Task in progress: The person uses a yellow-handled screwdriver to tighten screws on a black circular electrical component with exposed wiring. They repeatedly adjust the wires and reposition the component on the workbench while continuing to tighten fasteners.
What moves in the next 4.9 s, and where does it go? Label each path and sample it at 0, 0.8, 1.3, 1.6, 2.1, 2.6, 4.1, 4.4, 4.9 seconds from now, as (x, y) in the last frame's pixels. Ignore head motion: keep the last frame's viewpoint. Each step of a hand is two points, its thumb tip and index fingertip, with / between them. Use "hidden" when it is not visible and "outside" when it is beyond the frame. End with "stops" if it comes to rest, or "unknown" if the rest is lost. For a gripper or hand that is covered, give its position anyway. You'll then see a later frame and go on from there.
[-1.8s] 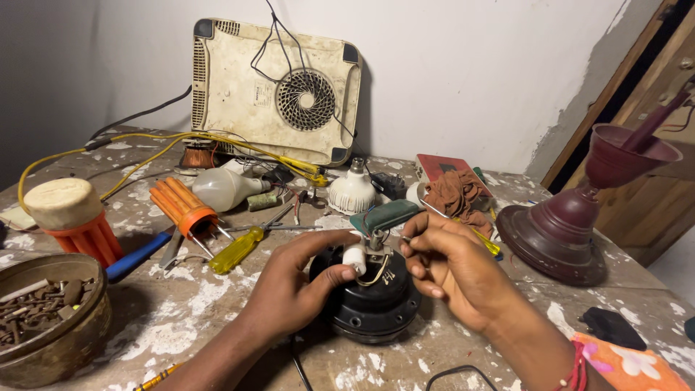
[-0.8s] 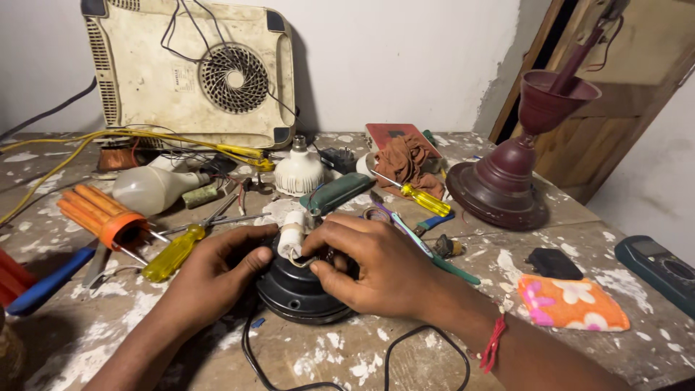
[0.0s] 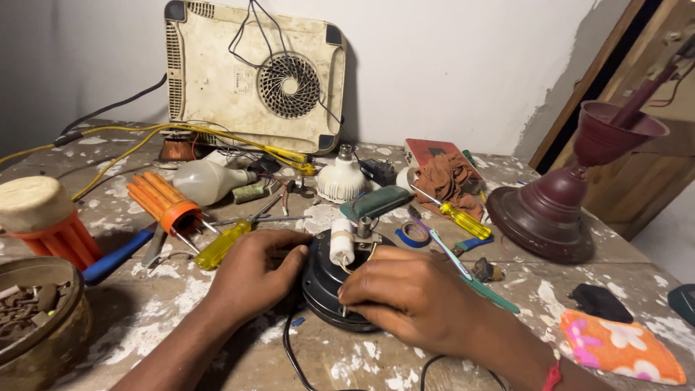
black round fan motor with white capacitor: (345, 282) (358, 284) (361, 275) (361, 263) (358, 252) (357, 254) (356, 271) (355, 273) (360, 279)
small metal screw: (344, 310) (380, 262) hidden hidden hidden hidden hidden hidden hidden
left hand: (303, 250)/(307, 239) (316, 289)/(313, 236) (324, 313)/(321, 256) (329, 300)/(327, 261) (329, 286)/(320, 245) (337, 294)/(338, 256) (340, 323)/(326, 296) (332, 286)/(308, 236) (334, 295)/(314, 234)
right hand: (361, 314)/(352, 299) (390, 260)/(384, 252) (376, 340)/(385, 291) (376, 315)/(394, 280) (380, 300)/(392, 254) (370, 306)/(391, 270) (375, 325)/(387, 303) (377, 328)/(388, 309) (400, 299)/(396, 290)

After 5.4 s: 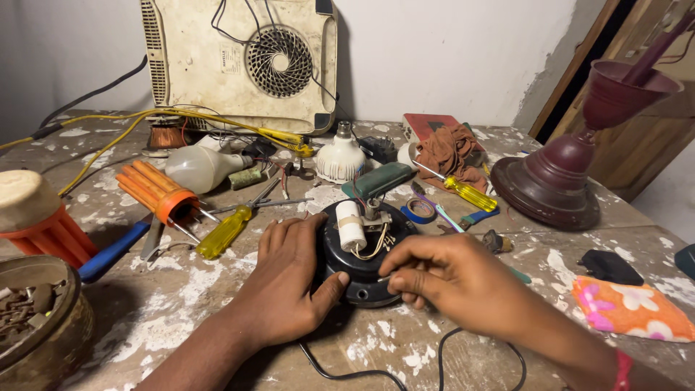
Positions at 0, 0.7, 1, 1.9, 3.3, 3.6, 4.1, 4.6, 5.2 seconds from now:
small metal screw: (384, 279) (365, 293) (366, 293) (367, 292) (364, 294) (364, 292) hidden hidden hidden
right hand: (395, 281)/(385, 278) (394, 314)/(373, 287) (387, 319)/(369, 289) (378, 299)/(378, 289) (373, 300)/(377, 288) (375, 293)/(375, 279) (362, 298)/(369, 285) (365, 299)/(373, 285) (379, 291)/(371, 280)

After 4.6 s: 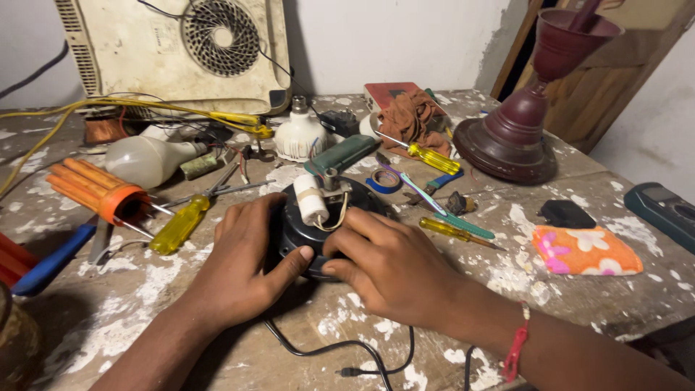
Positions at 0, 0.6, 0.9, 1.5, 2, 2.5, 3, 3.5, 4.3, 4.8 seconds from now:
black round fan motor with white capacitor: (324, 230) (328, 228) (329, 228) (325, 228) (319, 228) (318, 229) (316, 227) (311, 233) stops
left hand: (306, 253)/(279, 196) (307, 250)/(283, 198) (307, 250)/(281, 197) (305, 250)/(279, 198) (298, 253)/(271, 200) (297, 254)/(268, 201) (298, 252)/(268, 202) (292, 255)/(265, 205) (294, 249)/(266, 203) (284, 254)/(260, 205)
right hand: (333, 273)/(339, 259) (348, 264)/(338, 255) (335, 275)/(341, 259) (330, 271)/(339, 255) (323, 275)/(336, 257) (326, 271)/(341, 257) (325, 272)/(339, 256) (334, 274)/(329, 259) (330, 265)/(329, 248) (336, 268)/(329, 255)

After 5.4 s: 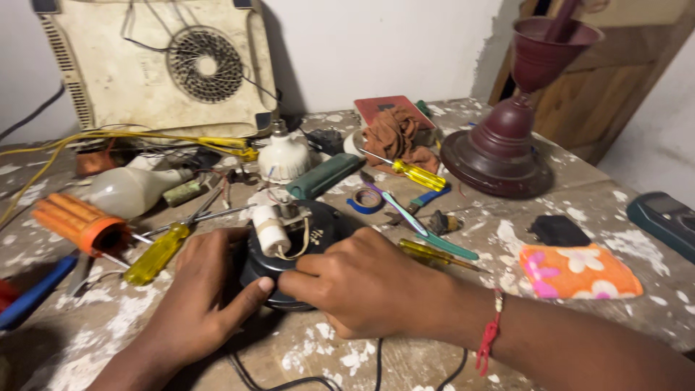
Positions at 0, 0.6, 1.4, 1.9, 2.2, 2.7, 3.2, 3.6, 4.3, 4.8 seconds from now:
black round fan motor with white capacitor: (293, 254) (304, 258) (302, 250) (304, 249) (308, 251) (314, 250) stops
yellow-handled screwdriver: (407, 171) (407, 171) (412, 141) (435, 100) (384, 183) (355, 196) (343, 204) (323, 212) (302, 227) (314, 218)
left hand: (267, 284)/(243, 236) (278, 284)/(248, 232) (285, 309)/(286, 284) (281, 310)/(281, 286) (300, 313)/(290, 290) (295, 281)/(277, 286) (297, 280)/(265, 217) stops
right hand: (322, 299)/(301, 288) (434, 167)/(438, 159) (430, 139)/(442, 129) (487, 69)/(484, 56) (454, 129)/(450, 99) (418, 145)/(417, 111) (408, 138)/(412, 99) (383, 150)/(390, 103) (361, 170)/(377, 102) (368, 155)/(385, 92)

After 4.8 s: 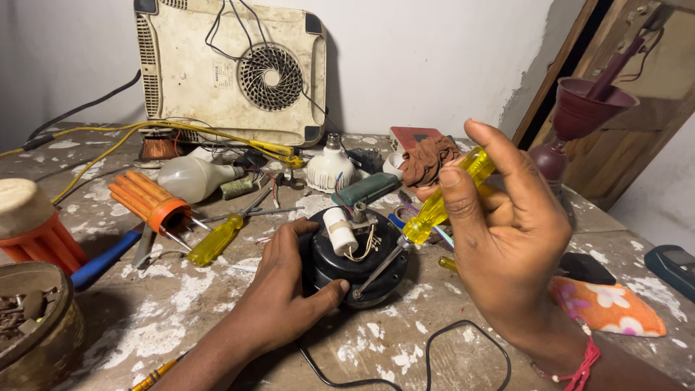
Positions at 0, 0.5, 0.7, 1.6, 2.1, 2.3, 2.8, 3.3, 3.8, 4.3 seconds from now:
yellow-handled screwdriver: (427, 219) (420, 222) (424, 220) (402, 212) (381, 215) (377, 221) (380, 209) (380, 210) (373, 209) (368, 198)
left hand: (342, 286)/(310, 225) (340, 285)/(309, 223) (340, 285)/(309, 223) (340, 285)/(309, 224) (340, 285)/(308, 224) (338, 285)/(308, 224) (336, 283)/(305, 223) (337, 281)/(306, 222) (321, 270)/(312, 227) (317, 268)/(309, 225)
right hand: (448, 176)/(472, 125) (440, 176)/(463, 124) (443, 173)/(466, 123) (420, 189)/(420, 120) (397, 195)/(377, 132) (375, 201)/(373, 139) (378, 176)/(361, 112) (371, 184)/(358, 125) (389, 180)/(363, 118) (373, 177)/(356, 119)

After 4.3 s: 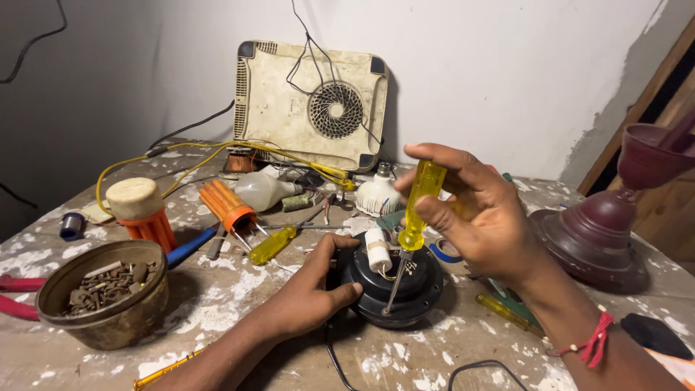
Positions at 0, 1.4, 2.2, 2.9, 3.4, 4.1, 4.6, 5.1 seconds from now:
right hand: (420, 209)/(409, 156) (422, 214)/(435, 169) (428, 218)/(414, 168) (432, 220)/(415, 168) (428, 220)/(414, 170) (424, 212)/(401, 155) (406, 227)/(395, 159) (421, 209)/(409, 163)

